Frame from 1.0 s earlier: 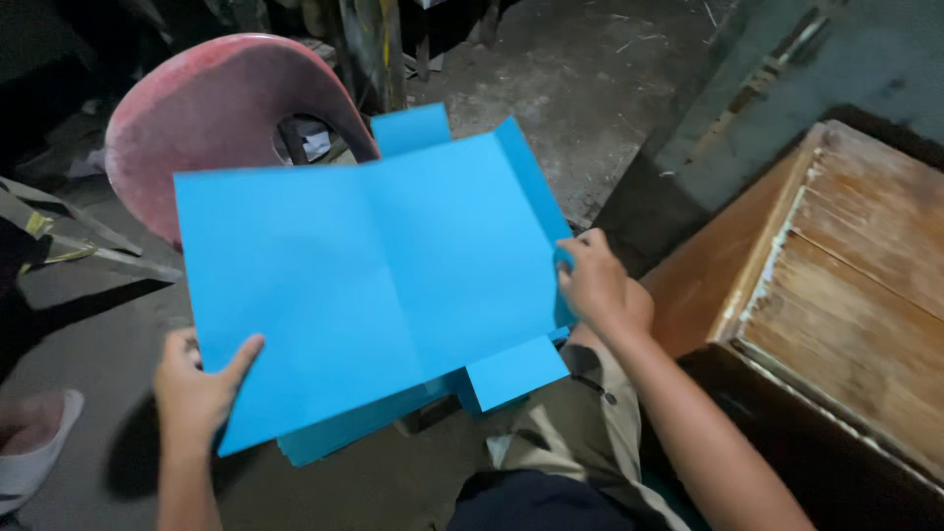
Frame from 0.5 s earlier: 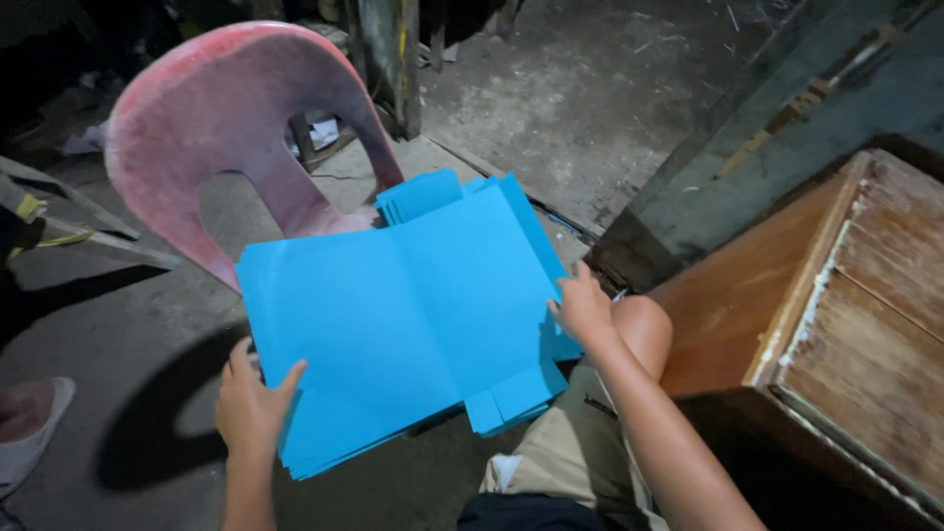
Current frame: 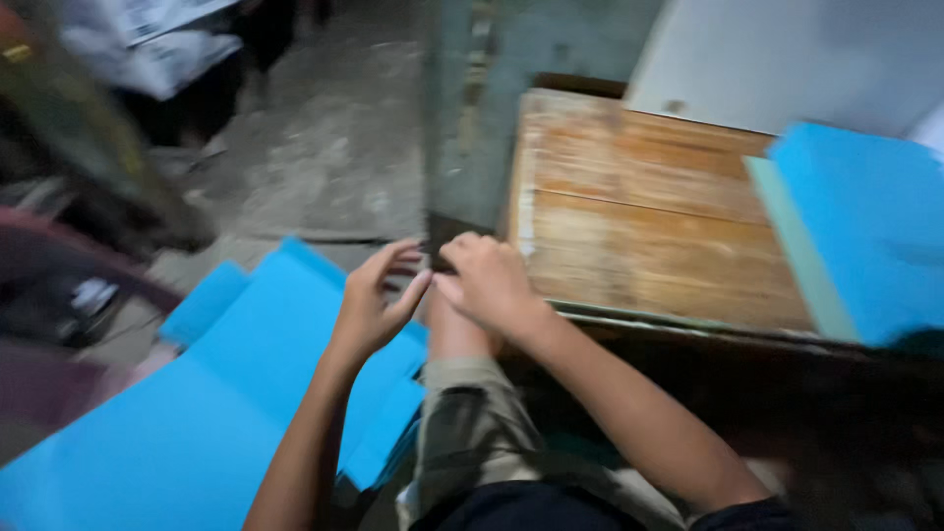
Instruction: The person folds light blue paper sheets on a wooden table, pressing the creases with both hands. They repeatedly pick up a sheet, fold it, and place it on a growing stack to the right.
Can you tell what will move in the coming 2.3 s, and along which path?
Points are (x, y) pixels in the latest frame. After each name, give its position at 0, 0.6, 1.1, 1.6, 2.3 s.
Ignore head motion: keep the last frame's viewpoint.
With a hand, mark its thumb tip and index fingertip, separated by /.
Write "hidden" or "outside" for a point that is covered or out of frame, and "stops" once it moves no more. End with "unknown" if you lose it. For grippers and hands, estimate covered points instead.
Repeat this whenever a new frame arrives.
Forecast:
light blue paper folder: (878, 229) outside (770, 195) (695, 196) (699, 253)
left hand: (428, 273)/(420, 244) (685, 262)/(685, 238) (692, 255)/(728, 207) (670, 252)/(665, 224) (726, 213)/(766, 190)
right hand: (439, 281)/(444, 255) (813, 254)/(890, 246) (742, 267)/(734, 248) (757, 267)/(759, 264) (723, 260)/(755, 237)

